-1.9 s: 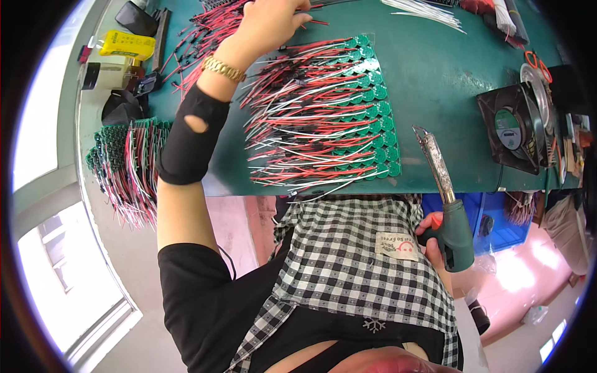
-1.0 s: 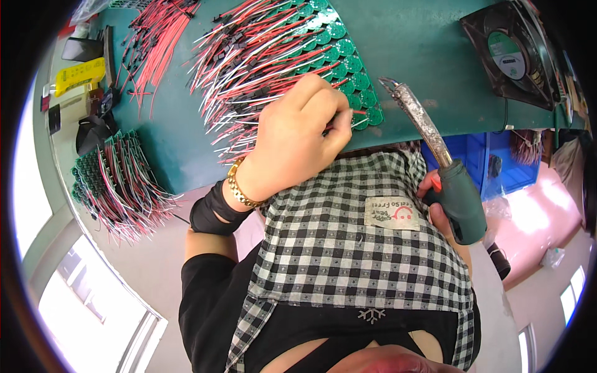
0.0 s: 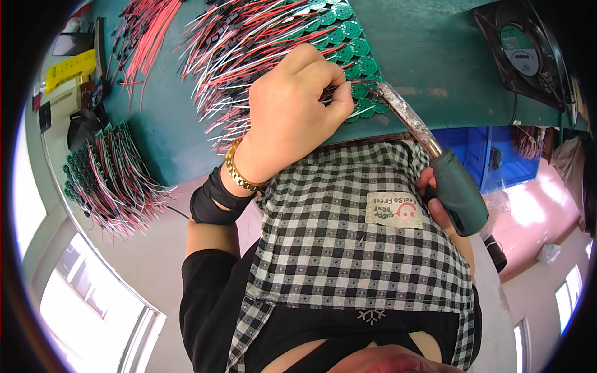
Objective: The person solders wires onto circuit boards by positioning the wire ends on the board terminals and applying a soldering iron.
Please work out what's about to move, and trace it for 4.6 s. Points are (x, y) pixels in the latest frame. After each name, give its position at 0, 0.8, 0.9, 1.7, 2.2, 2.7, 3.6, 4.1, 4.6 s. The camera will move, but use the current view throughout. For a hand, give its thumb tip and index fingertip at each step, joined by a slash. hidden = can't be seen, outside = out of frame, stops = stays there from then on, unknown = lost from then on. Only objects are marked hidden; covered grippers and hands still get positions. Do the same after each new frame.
green soldering gun: (448, 170) (455, 171) (453, 170) (463, 175) (461, 169) (453, 166) (456, 183) (458, 185) (469, 187)
red wire with black connector: hidden hidden hidden hidden outside outside (363, 100) stops
left hand: (337, 82)/(336, 83) (343, 86)/(341, 85) (342, 87)/(339, 86) (338, 89)/(337, 84) outside outside (345, 101)/(349, 101) stops
right hand: (429, 202)/(429, 170) (434, 210)/(434, 178) (435, 205)/(431, 178) (439, 205)/(435, 179) (437, 200)/(434, 172) (431, 196)/(429, 173) (437, 215)/(435, 185) (434, 217)/(436, 188) (446, 218)/(440, 189)

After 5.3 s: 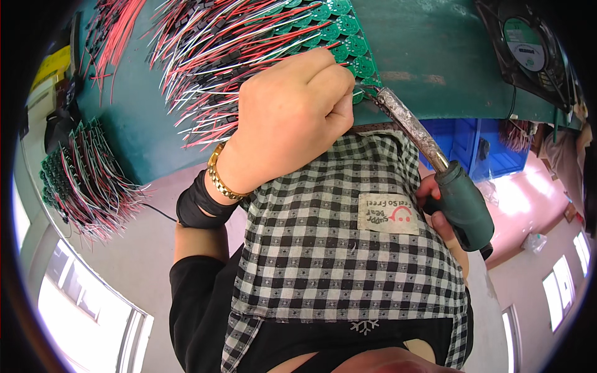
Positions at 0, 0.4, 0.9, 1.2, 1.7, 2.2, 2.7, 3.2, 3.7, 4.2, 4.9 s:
green soldering gun: (453, 182) (470, 184) (457, 179) (454, 177) (477, 173) (476, 146) (498, 91) (502, 88) (492, 100) (482, 95) (537, 63)
bunch of red wires: hidden hidden hidden hidden hidden hidden (106, 32) (137, 13) (133, 20) (105, 27) hidden
left hand: (332, 88)/(338, 88) (330, 91)/(337, 89) (326, 105)/(346, 89) (328, 106)/(347, 89) (329, 108)/(347, 90) (333, 115)/(340, 75) (255, 81)/(244, 35) (146, 22)/(144, 24) (130, 31)/(134, 21) (104, 28)/(104, 22) unknown
right hand: (429, 216)/(425, 187) (442, 220)/(434, 186) (438, 218)/(432, 187) (432, 220)/(431, 186) (444, 209)/(446, 171) (444, 186)/(444, 139) (481, 144)/(468, 92) (480, 144)/(465, 90) (468, 153)/(458, 101) (456, 154)/(447, 97) (513, 125)/(493, 51)

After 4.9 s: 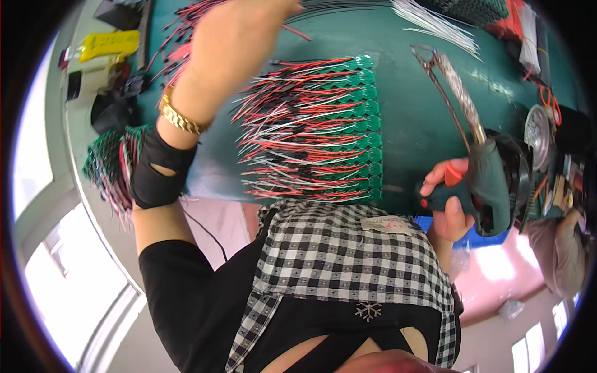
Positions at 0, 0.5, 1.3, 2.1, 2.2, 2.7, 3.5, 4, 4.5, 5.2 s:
green soldering gun: (483, 163) (458, 161) (436, 167) (460, 164) (461, 164) (445, 169) (437, 172) (444, 174) (444, 176) (430, 171)
bunch of red wires: (285, 11) (341, 58) (340, 59) (336, 47) (338, 52) (347, 73) (344, 76) (344, 76) (352, 88) (343, 93)
left hand: (273, 19)/(279, 11) (339, 65)/(345, 57) (339, 68)/(343, 61) (327, 49)/(326, 40) (292, 22)/(297, 11) (337, 80)/(338, 73) (336, 82)/(338, 75) (333, 82)/(335, 75) (340, 96)/(347, 85) (335, 98)/(337, 90)
right hand: (453, 203)/(455, 157) (428, 198)/(430, 157) (406, 201)/(408, 180) (429, 202)/(434, 161) (431, 203)/(433, 165) (420, 206)/(419, 173) (416, 202)/(414, 178) (421, 206)/(418, 176) (421, 210)/(422, 176) (410, 203)/(410, 187)

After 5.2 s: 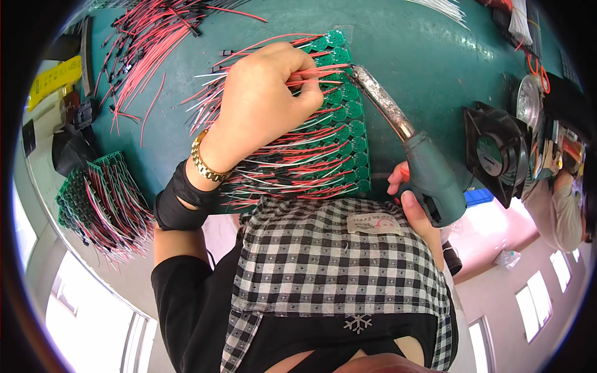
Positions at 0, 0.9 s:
green soldering gun: (421, 154) (428, 166)

